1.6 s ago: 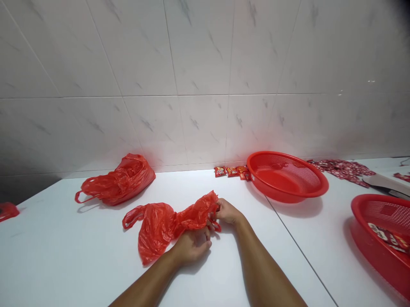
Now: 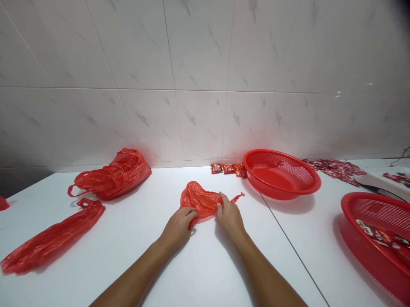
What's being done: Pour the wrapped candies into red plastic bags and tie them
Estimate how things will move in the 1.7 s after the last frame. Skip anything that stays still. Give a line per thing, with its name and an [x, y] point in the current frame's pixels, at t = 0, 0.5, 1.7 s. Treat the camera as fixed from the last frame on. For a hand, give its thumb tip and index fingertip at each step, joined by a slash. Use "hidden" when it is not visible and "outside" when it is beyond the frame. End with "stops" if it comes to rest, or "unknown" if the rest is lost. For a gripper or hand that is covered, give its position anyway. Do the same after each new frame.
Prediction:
left hand: [187, 225]/[198, 219] [184, 224]/[191, 221] [178, 216]/[182, 222]
right hand: [219, 205]/[219, 193] [224, 201]/[224, 205] [231, 206]/[225, 191]

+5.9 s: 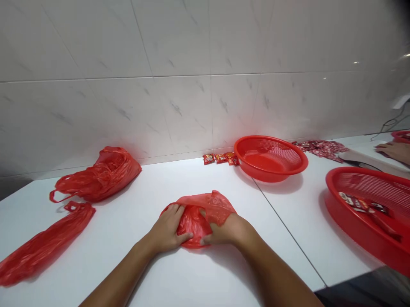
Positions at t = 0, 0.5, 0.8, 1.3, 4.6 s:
red plastic bag: [199, 218] [193, 219] [198, 215] [194, 217] [188, 212]
large red plastic colander: [373, 211] [373, 211] [373, 211] [373, 211] [195, 166]
bunch of wrapped candies: [365, 208] [365, 208] [365, 208] [365, 208] [199, 182]
left hand: [191, 235]/[190, 210] [188, 236]/[191, 209] [188, 232]/[190, 203] [189, 234]/[191, 205] [172, 208]/[164, 198]
right hand: [198, 244]/[202, 233] [202, 239]/[194, 201] [208, 225]/[205, 195] [194, 221]/[191, 199] [219, 192]/[221, 189]

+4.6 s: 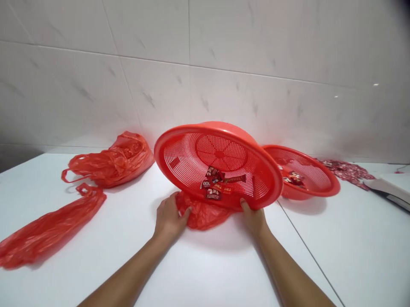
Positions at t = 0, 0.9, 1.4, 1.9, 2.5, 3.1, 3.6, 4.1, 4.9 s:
red plastic bag: [204, 214] [214, 199] [213, 200] [211, 200] [201, 194] [211, 212] [198, 202] [196, 211] [213, 208]
large red plastic colander: [218, 165] hidden hidden [368, 227] stops
bunch of wrapped candies: [218, 183] [209, 204] [209, 204] [209, 204] [197, 205] [207, 225] hidden hidden hidden
left hand: [188, 206]/[180, 194] [188, 210]/[184, 194] [185, 206]/[179, 192] [182, 207]/[184, 204] [178, 165]/[177, 167] [228, 208]/[227, 205] [210, 186]/[209, 189] [197, 170]/[192, 176] [197, 185]/[198, 197]

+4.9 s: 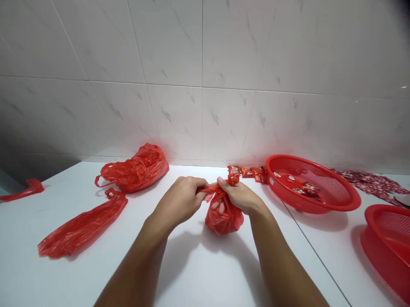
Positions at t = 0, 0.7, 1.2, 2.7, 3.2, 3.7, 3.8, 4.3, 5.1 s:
red plastic bag: [224, 213] [220, 219] [220, 213] [212, 246] hidden hidden hidden hidden hidden
red plastic bag: [83, 228] [83, 228] [83, 228] [83, 228] [83, 228] [111, 216] [172, 205] [220, 198] [216, 185]
left hand: [208, 191]/[209, 202] [226, 206]/[229, 194] [220, 181]/[212, 197] [219, 217]/[219, 208] unknown
right hand: [215, 176]/[213, 199] [232, 196]/[221, 187] [226, 182]/[217, 185] [238, 198]/[225, 204] [224, 187]/[225, 196] [222, 201]/[223, 205] [224, 198]/[223, 196] [235, 198]/[237, 190] [227, 203]/[221, 203]

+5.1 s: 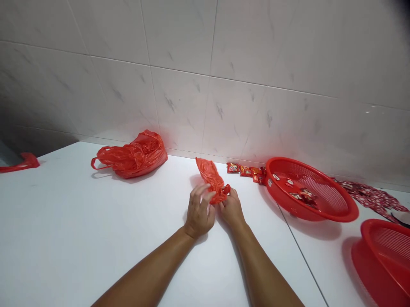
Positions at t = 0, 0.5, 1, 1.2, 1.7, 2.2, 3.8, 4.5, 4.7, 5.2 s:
red plastic bag: [212, 180] [210, 186] [215, 187] [210, 187] [201, 193] [201, 192] [206, 209] [209, 209] [213, 211] [205, 208]
left hand: [212, 204]/[217, 193] [205, 199]/[206, 198] [196, 198]/[196, 187] [207, 208]/[217, 202] [208, 205]/[199, 197] [208, 210]/[204, 207] [199, 201]/[196, 190] [205, 213]/[205, 197] [204, 231]/[213, 218] [196, 219]/[193, 200]
right hand: [222, 199]/[215, 198] [227, 193]/[223, 189] [232, 194]/[232, 183] [229, 198]/[225, 187] [233, 199]/[233, 194] [198, 209]/[200, 204] [199, 221]/[200, 204] [204, 213]/[214, 191] [206, 214]/[213, 191] [204, 213]/[208, 189]

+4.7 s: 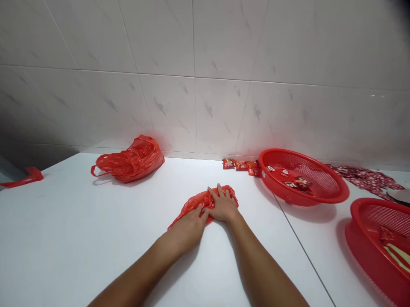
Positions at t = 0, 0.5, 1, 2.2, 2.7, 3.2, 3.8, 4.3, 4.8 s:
red plastic bag: [205, 205] [197, 203] [201, 205] [217, 221] [210, 215] [207, 220] [209, 218] [214, 226] [213, 220]
red plastic colander: [302, 177] [302, 177] [302, 177] [303, 177] [266, 164] [230, 174] [237, 162] [232, 158] [226, 164]
bunch of wrapped candies: [298, 182] [298, 182] [298, 182] [298, 182] [264, 171] [233, 179] [240, 182] [234, 181] [220, 192]
left hand: [201, 226]/[210, 213] [193, 215]/[190, 198] [198, 219]/[195, 199] [207, 236]/[207, 209] [199, 229]/[201, 205] [196, 227]/[199, 202] [200, 231]/[202, 205] [205, 239]/[209, 210] [198, 216]/[199, 206]
right hand: [203, 210]/[209, 188] [200, 209]/[204, 186] [201, 219]/[204, 197] [306, 190]/[299, 191] [275, 194]/[267, 191] [254, 201]/[247, 204] [256, 199]/[245, 194] [250, 202]/[244, 201] [241, 205]/[252, 209]

